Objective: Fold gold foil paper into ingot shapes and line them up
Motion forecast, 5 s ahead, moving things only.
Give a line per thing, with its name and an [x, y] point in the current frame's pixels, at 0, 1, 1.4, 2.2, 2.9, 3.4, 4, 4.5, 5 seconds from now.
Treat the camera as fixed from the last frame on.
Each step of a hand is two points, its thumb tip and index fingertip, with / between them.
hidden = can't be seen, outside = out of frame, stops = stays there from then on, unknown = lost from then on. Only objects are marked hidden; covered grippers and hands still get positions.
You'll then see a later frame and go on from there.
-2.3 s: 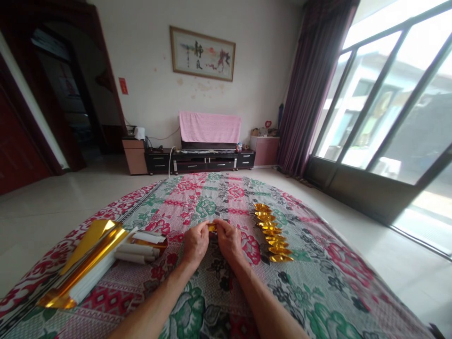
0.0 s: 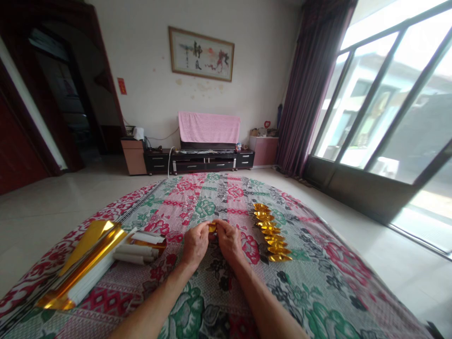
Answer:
left hand: [207, 225]/[211, 222] [206, 225]/[210, 221] [206, 224]/[210, 222] [208, 226]/[212, 224] [207, 225]/[212, 223] [202, 224]/[206, 219] [202, 221]/[206, 220] [201, 219]/[205, 221] [201, 228]/[202, 217]

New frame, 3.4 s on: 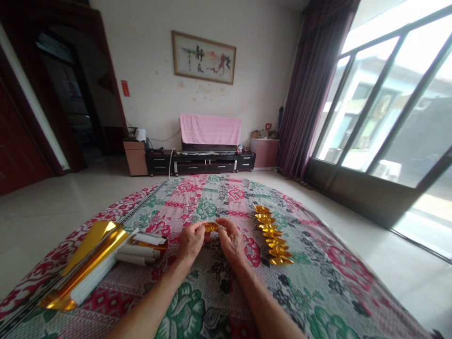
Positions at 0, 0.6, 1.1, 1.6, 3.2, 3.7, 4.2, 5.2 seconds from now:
folded gold foil ingot: [210, 227] [208, 226] [210, 224] [211, 224] [265, 200] [261, 204] stops
left hand: [203, 226]/[208, 221] [203, 222]/[207, 222] [202, 220]/[206, 222] [202, 230]/[203, 219] [247, 212]/[251, 204] stops
right hand: [222, 229]/[218, 221] [219, 228]/[214, 226] [223, 227]/[218, 224] [223, 228]/[217, 225] [275, 204]/[269, 205] [271, 198]/[268, 207] [267, 200]/[266, 206] [267, 200]/[265, 206]

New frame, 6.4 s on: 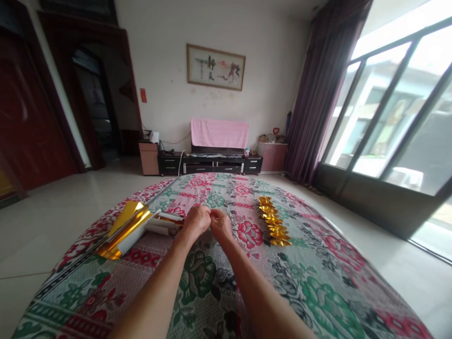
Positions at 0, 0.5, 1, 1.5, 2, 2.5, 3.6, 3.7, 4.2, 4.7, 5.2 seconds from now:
white-backed gold foil sheet: hidden hidden [180, 227] [191, 221] [199, 213] [214, 209] [216, 214] [219, 212] [223, 214] stops
left hand: [206, 214]/[211, 215] [179, 209]/[182, 207] [179, 210]/[182, 209] [179, 210]/[181, 209] [185, 203]/[185, 207] [206, 208]/[203, 206] [210, 218]/[210, 216] [211, 217]/[210, 215] [215, 221]/[217, 214] [222, 208]/[221, 210] [222, 209]/[219, 203]
right hand: [212, 216]/[205, 213] [180, 232]/[178, 236] [178, 234]/[181, 234] [198, 216]/[196, 222] [210, 213]/[208, 212] [225, 207]/[221, 208] [231, 209]/[226, 210] [233, 209]/[224, 209] [227, 217]/[224, 216] [228, 217]/[227, 212] [229, 214]/[233, 206]

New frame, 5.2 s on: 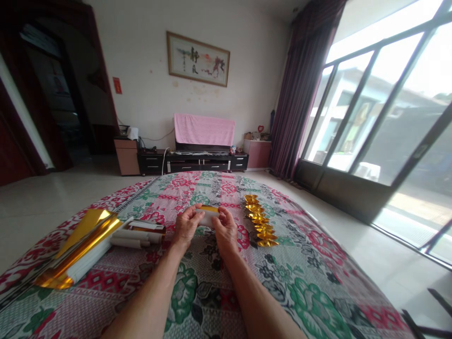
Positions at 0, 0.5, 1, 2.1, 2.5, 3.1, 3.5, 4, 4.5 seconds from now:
white-backed gold foil sheet: [208, 216] [207, 217] [209, 218] [208, 216] [207, 217] [209, 218] [208, 216] [201, 212] [213, 223]
left hand: [205, 211]/[202, 204] [204, 212]/[205, 210] [205, 212]/[203, 213] [203, 210]/[203, 208] [199, 207]/[203, 207] [204, 215]/[205, 210] [203, 216]/[205, 212] [199, 210]/[198, 205] [206, 224]/[213, 220]
right hand: [213, 217]/[218, 207] [216, 216]/[212, 212] [218, 214]/[214, 213] [219, 214]/[214, 211] [218, 214]/[216, 210] [218, 212]/[217, 209] [217, 214]/[216, 209] [224, 211]/[221, 210] [221, 213]/[216, 211]

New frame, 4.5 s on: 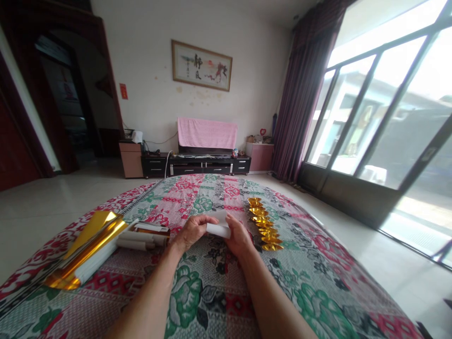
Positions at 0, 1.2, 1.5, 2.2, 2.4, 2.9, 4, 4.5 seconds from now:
left hand: [210, 227]/[218, 223] [214, 218]/[216, 216] [213, 217]/[215, 216] [213, 219]/[216, 216] [212, 218]/[213, 215] stops

